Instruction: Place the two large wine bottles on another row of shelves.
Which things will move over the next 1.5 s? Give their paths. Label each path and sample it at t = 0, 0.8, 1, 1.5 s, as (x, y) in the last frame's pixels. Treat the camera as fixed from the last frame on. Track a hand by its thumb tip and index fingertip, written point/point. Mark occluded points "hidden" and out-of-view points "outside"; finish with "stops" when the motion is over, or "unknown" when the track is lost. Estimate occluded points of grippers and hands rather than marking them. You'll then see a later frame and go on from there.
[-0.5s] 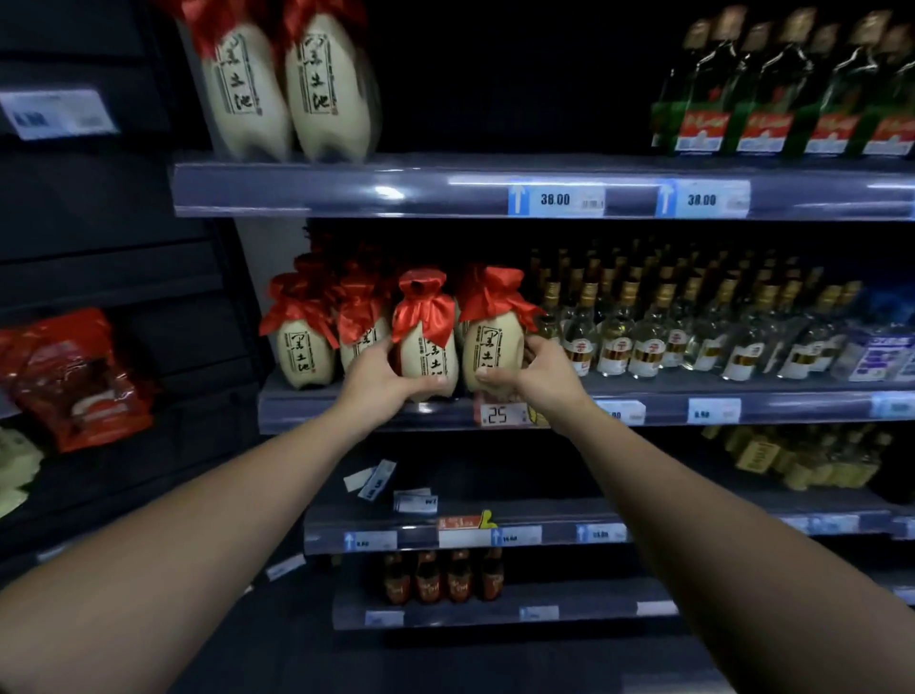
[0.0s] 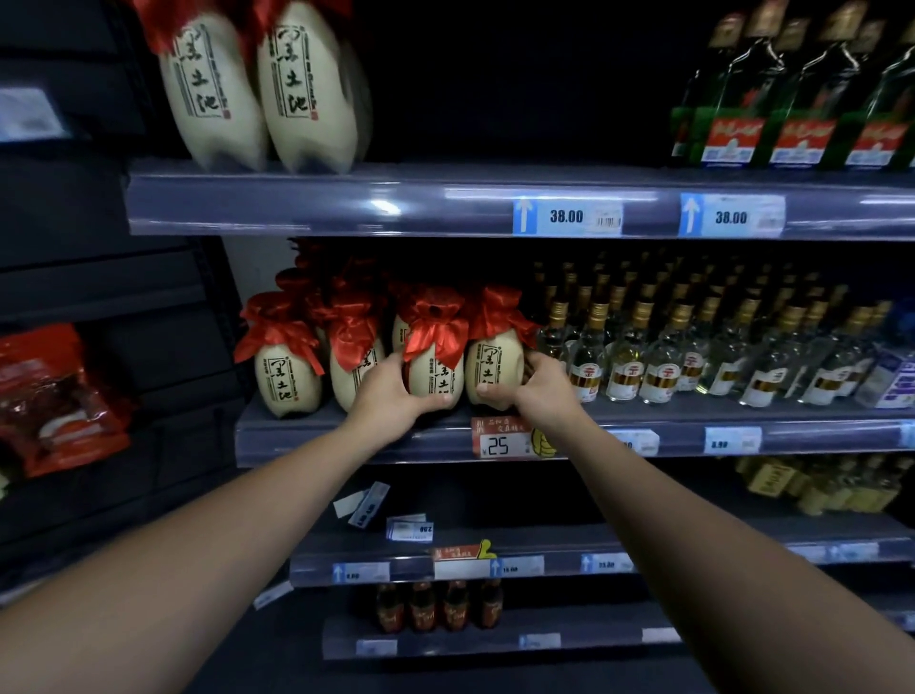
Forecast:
left hand: (457, 401)/(429, 361) (456, 406)/(419, 376) (450, 407)/(419, 375) (449, 407)/(419, 383)

